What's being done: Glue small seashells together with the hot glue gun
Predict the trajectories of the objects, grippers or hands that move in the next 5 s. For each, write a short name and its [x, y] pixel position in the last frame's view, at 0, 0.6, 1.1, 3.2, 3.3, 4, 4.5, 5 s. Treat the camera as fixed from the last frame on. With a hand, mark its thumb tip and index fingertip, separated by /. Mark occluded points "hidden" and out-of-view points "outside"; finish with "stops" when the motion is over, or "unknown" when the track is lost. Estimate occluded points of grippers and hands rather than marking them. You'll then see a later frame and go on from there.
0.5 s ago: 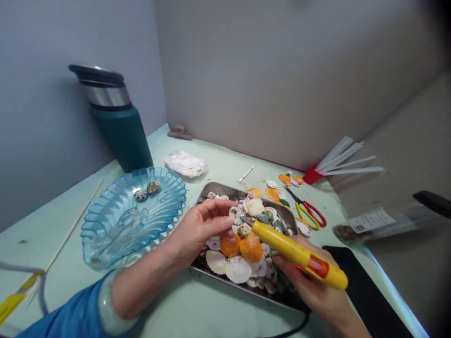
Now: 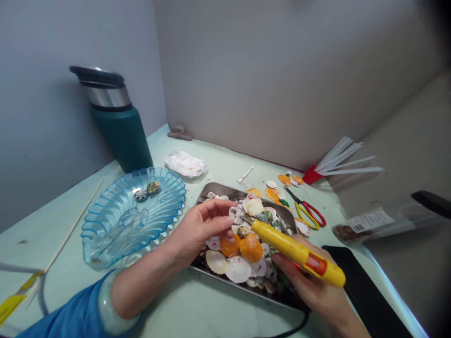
small speckled spiral seashell: [236, 216] [236, 216] [235, 215] [227, 211] [227, 212] [236, 216] stops
left hand: [237, 219]/[238, 208] [236, 219]/[237, 208] [235, 219]/[237, 208] [222, 204]/[226, 207] [224, 205]/[228, 207] [238, 221]/[236, 209] stops

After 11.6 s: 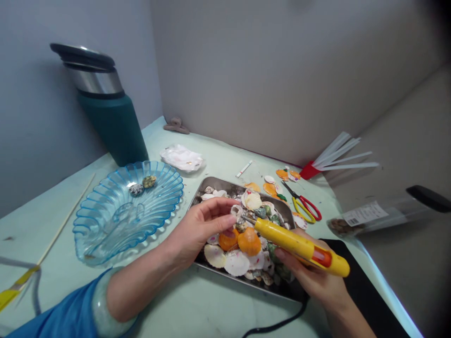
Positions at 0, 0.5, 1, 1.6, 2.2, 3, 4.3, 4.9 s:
right hand: [277, 249]/[282, 256] [276, 249]/[282, 256] [275, 249]/[284, 257] [275, 249]/[280, 254] [275, 249]/[282, 255] [277, 247]/[282, 254] [277, 251]/[280, 256] [279, 250]/[278, 238]

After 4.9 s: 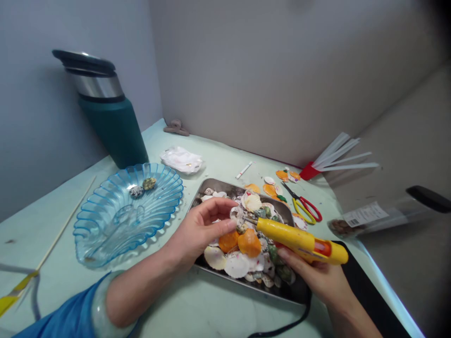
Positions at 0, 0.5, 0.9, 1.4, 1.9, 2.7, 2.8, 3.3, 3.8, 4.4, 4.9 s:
yellow hot glue gun: [300, 240] [299, 240] [298, 242] [301, 242] [300, 245] [297, 248] [298, 247] [299, 247] [299, 250] [298, 247] [299, 246]
right hand: [278, 252]/[278, 240] [278, 251]/[275, 240] [277, 251]/[278, 244] [279, 250]/[280, 246] [278, 252]/[285, 262] [276, 252]/[284, 261] [276, 252]/[283, 260] [277, 251]/[283, 258] stops

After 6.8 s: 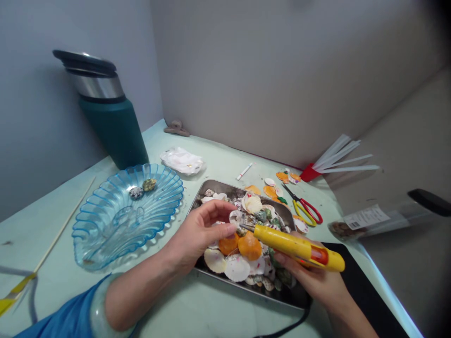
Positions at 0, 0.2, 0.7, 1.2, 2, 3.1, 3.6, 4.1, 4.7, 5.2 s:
right hand: [275, 256]/[282, 262] [276, 256]/[283, 263] [276, 253]/[279, 256] [278, 252]/[279, 249] [278, 253]/[282, 259] [273, 253]/[278, 257] [274, 252]/[277, 255] [276, 251]/[279, 255] [276, 252]/[282, 260] [276, 252]/[283, 260]

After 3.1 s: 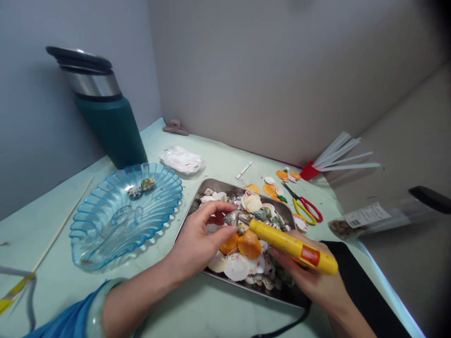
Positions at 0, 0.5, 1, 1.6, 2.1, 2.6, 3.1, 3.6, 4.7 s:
yellow hot glue gun: [291, 246] [293, 245] [295, 244] [296, 246] [296, 247] [297, 249] stops
left hand: [236, 226]/[236, 212] [236, 227]/[236, 212] [234, 218]/[231, 207] [240, 220]/[240, 212] stops

